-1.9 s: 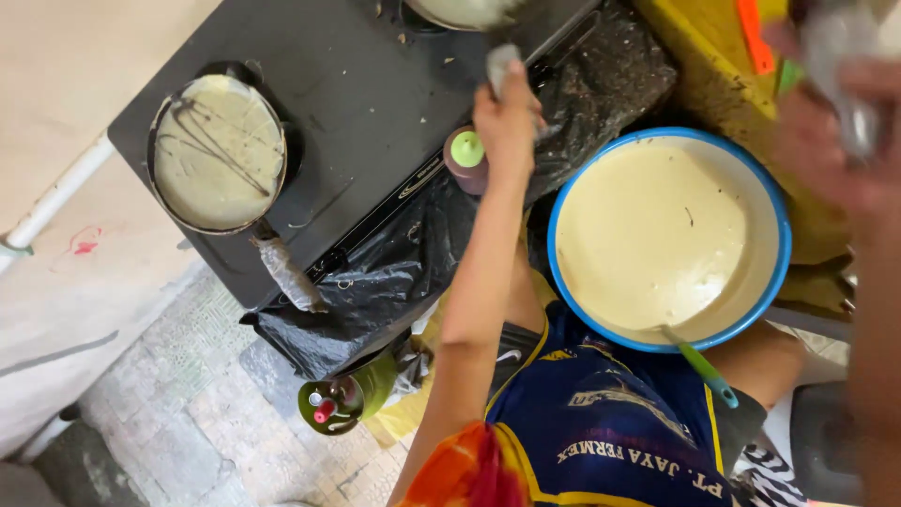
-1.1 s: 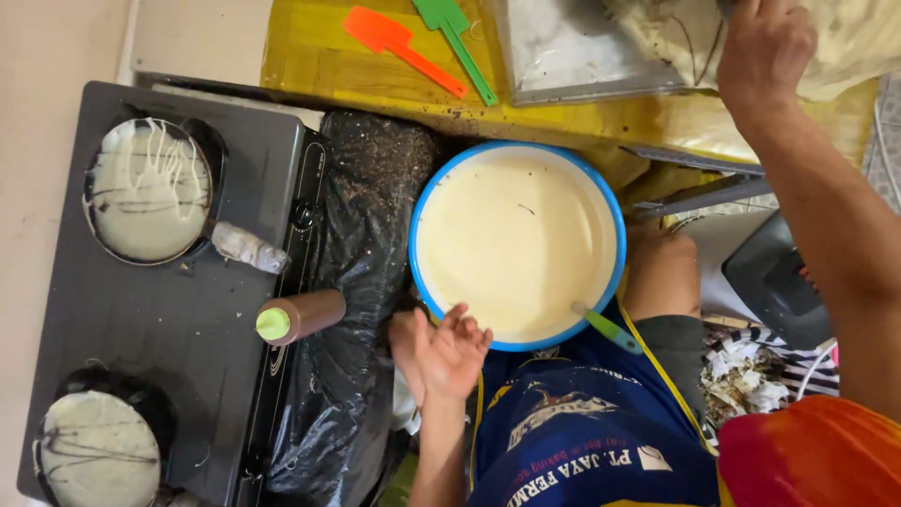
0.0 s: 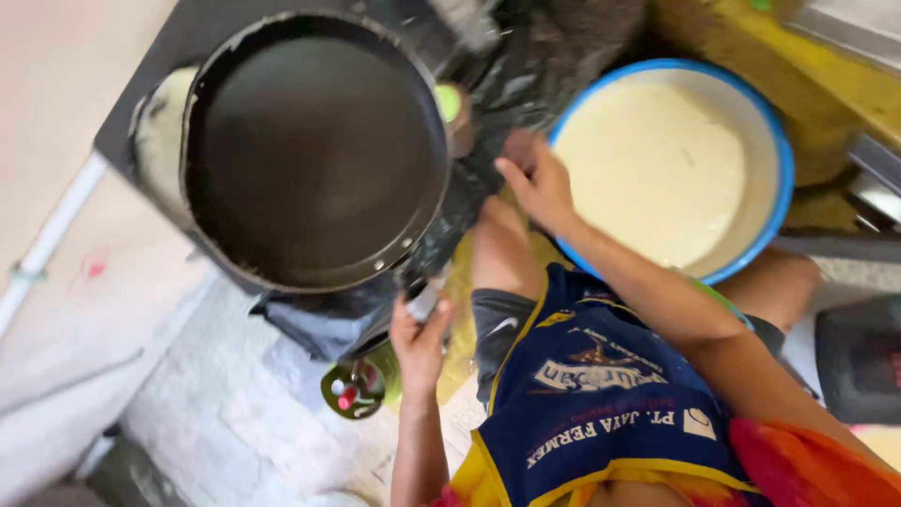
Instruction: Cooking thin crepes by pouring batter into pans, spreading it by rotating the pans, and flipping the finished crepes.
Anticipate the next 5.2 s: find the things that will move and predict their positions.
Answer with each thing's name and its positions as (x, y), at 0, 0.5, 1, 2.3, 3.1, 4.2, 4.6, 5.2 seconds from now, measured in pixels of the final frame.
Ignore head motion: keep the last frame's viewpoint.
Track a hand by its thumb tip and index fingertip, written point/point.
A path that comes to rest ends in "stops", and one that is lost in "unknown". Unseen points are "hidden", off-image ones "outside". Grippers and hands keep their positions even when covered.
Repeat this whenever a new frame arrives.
black crepe pan with wrapped handle: (315, 152) (476, 186) (679, 207) (597, 177) (633, 152) (622, 119) (682, 186) (719, 170)
chocolate squeeze bottle with green cap: (455, 120) (609, 181) (760, 269) (441, 123) stops
ladle with green handle: (708, 289) (708, 289) (708, 289) (700, 278) (771, 213) (715, 193) (739, 177) (761, 162)
left hand: (456, 300)/(436, 281) (489, 301)/(480, 321) (614, 296)/(595, 309) (547, 294)/(519, 303) (561, 228)/(529, 237) (594, 239)/(594, 256) (612, 234)/(597, 253) (615, 275)/(604, 283)
right hand: (490, 168)/(503, 160) (567, 183)/(597, 110) (720, 275)/(764, 229) (705, 268)/(712, 271) (863, 276)/(872, 235) (819, 276)/(801, 241) (797, 264)/(810, 221) (828, 267)/(850, 227)

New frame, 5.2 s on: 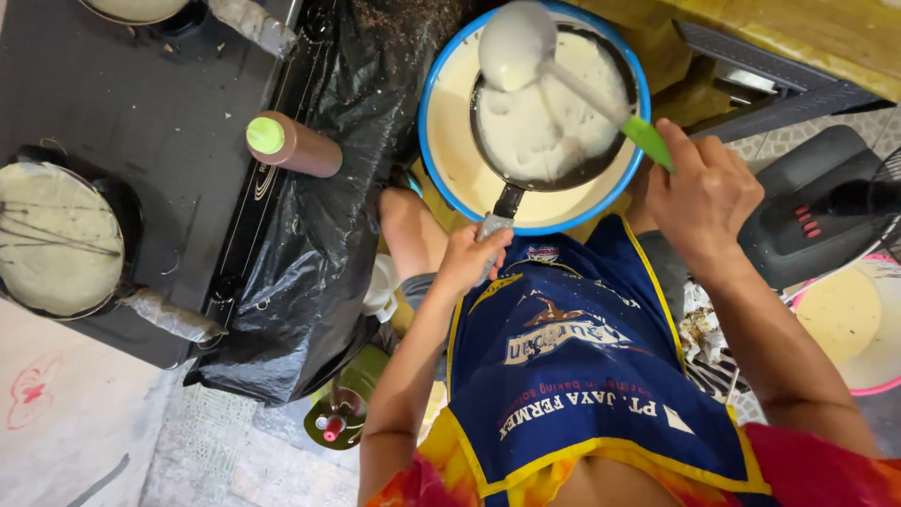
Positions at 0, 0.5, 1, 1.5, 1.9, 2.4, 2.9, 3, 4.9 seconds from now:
black crepe pan with wrapped handle: (552, 106) (543, 119) (529, 115) (510, 116) (480, 118) (319, 85) (75, 252) (73, 259) (73, 259)
black crepe pan with wrapped handle: (59, 239) (59, 239) (59, 239) (59, 239) (59, 239) (37, 281) (244, 70) (398, 16) hidden
ladle with green handle: (577, 87) (605, 74) (596, 172) (583, 206) (619, 220) stops
thin crepe with chocolate stripes: (59, 239) (59, 239) (59, 239) (59, 239) (59, 239) (141, 165) (251, 65) (401, 15) hidden
left hand: (509, 232)/(505, 243) (491, 233)/(491, 248) (447, 227)/(429, 223) (452, 228)/(447, 233) (469, 230)/(459, 235) (349, 245)/(362, 251) (166, 307)/(194, 300) (155, 319)/(179, 303) (378, 274)/(397, 280)
right hand: (671, 163)/(671, 120) (672, 153)/(687, 112) (653, 205)/(644, 174) (593, 221)/(604, 217) (423, 288)/(430, 270) (48, 330)/(66, 336) (383, 141)/(339, 137) (543, 126)/(494, 114) unknown

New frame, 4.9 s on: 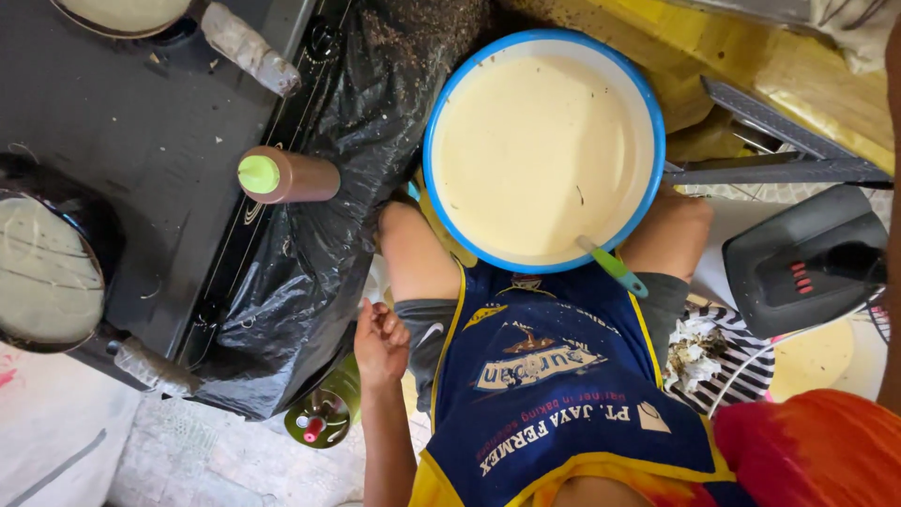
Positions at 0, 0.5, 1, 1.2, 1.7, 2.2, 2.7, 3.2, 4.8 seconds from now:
black crepe pan with wrapped handle: hidden hidden hidden (499, 22) (145, 291) (419, 227) (513, 218) (448, 189) (462, 55)
chocolate squeeze bottle with green cap: (290, 176) (290, 176) (290, 176) (290, 176) (295, 189) (542, 284) (627, 240) (534, 253) (305, 147)
left hand: (364, 302)/(383, 310) (390, 299)/(403, 309) (484, 254)/(477, 246) (536, 230)/(511, 191) (324, 380)/(328, 381) (434, 340)/(428, 356) (497, 322)/(485, 338) (458, 312)/(451, 324) (480, 229)/(469, 244)

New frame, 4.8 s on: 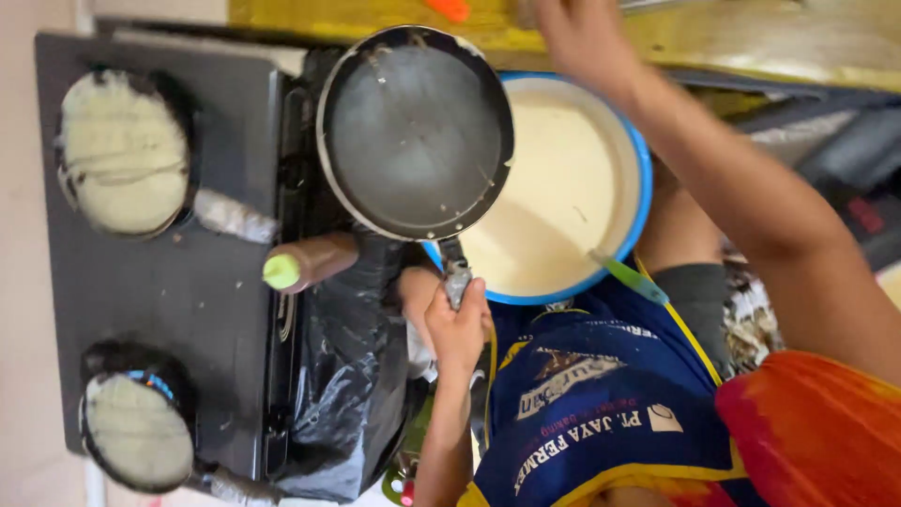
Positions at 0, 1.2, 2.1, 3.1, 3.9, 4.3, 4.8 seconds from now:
black crepe pan with wrapped handle: (415, 134) (888, 309) (400, 275) (458, 246) (449, 239) (451, 224) (545, 269)
ladle with green handle: (628, 276) (628, 276) (628, 276) (642, 189) (533, 185) (555, 235) (588, 204)
left hand: (482, 281)/(478, 297) (708, 359)/(680, 363) (469, 366)/(463, 377) (459, 327)/(442, 340) (463, 302)/(481, 316) (514, 286)/(523, 298) (535, 314)/(529, 330)

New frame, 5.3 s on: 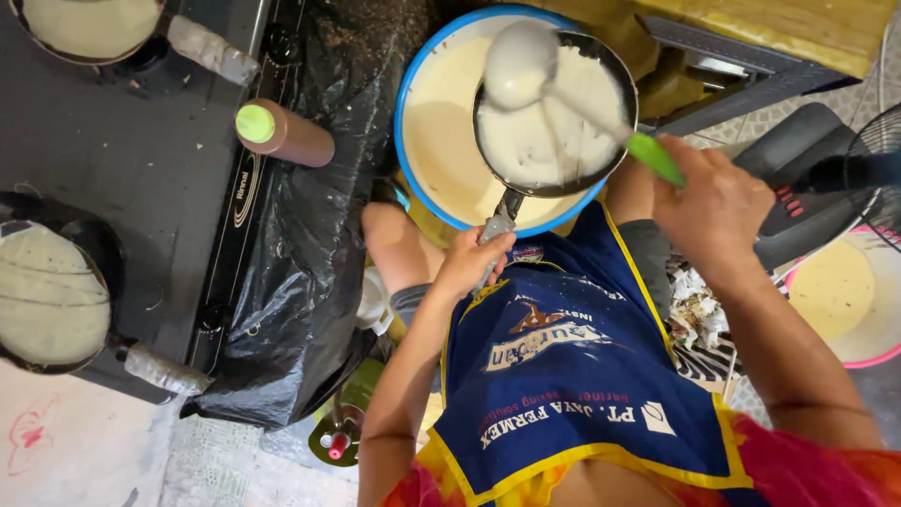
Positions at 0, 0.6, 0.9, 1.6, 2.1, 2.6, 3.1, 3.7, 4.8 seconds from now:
black crepe pan with wrapped handle: (92, 24) hidden hidden hidden (184, 52) outside outside hidden (286, 79)
black crepe pan with wrapped handle: (555, 113) (514, 130) (509, 135) (499, 115) (451, 128) (162, 23) outside stops
ladle with green handle: (584, 110) (599, 158) (571, 177) (582, 219) stops
thin crepe with chocolate stripes: (92, 24) hidden hidden hidden hidden outside outside outside hidden
left hand: (513, 237)/(506, 248) (430, 241)/(413, 235) (436, 239)/(430, 242) (449, 228)/(441, 235) (449, 212)/(450, 238) (222, 7)/(257, 25) (275, 70)/(327, 28) (470, 192)/(493, 196) (405, 248)/(389, 238)
right hand: (667, 174)/(672, 135) (650, 184)/(647, 166) (594, 199)/(608, 183) (513, 225)/(516, 201) (190, 15)/(212, 38) outside (756, 12)/outside outside unknown

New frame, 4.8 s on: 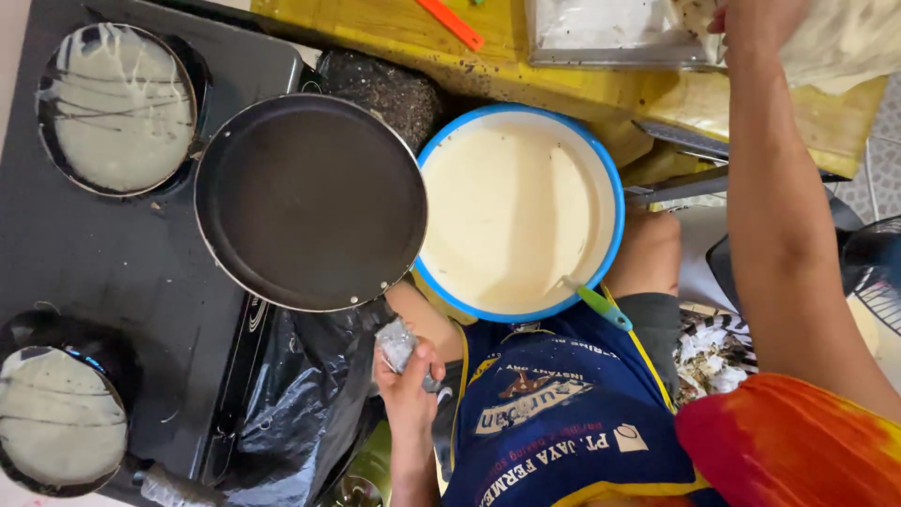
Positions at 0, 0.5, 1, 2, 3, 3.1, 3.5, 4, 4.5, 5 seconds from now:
black crepe pan with wrapped handle: (311, 203) (356, 191) (333, 207) (450, 265) (229, 309) (131, 378) (383, 254) (474, 236) (472, 209) (432, 211)
chocolate squeeze bottle with green cap: (295, 241) (295, 241) (375, 254) (546, 281) (413, 208) (337, 242) (297, 238) stops
ladle with green handle: (595, 303) (595, 303) (595, 303) (595, 303) (595, 303) (591, 301) (573, 293) (617, 226) (580, 236) (519, 216)
left hand: (427, 347)/(410, 334) (448, 335)/(391, 304) (433, 361)/(399, 337) (454, 375)/(451, 376) (371, 408)/(365, 401) (343, 443)/(335, 436) (424, 400)/(414, 400) (451, 339)/(443, 347) (447, 300)/(445, 312) (418, 304)/(431, 315)

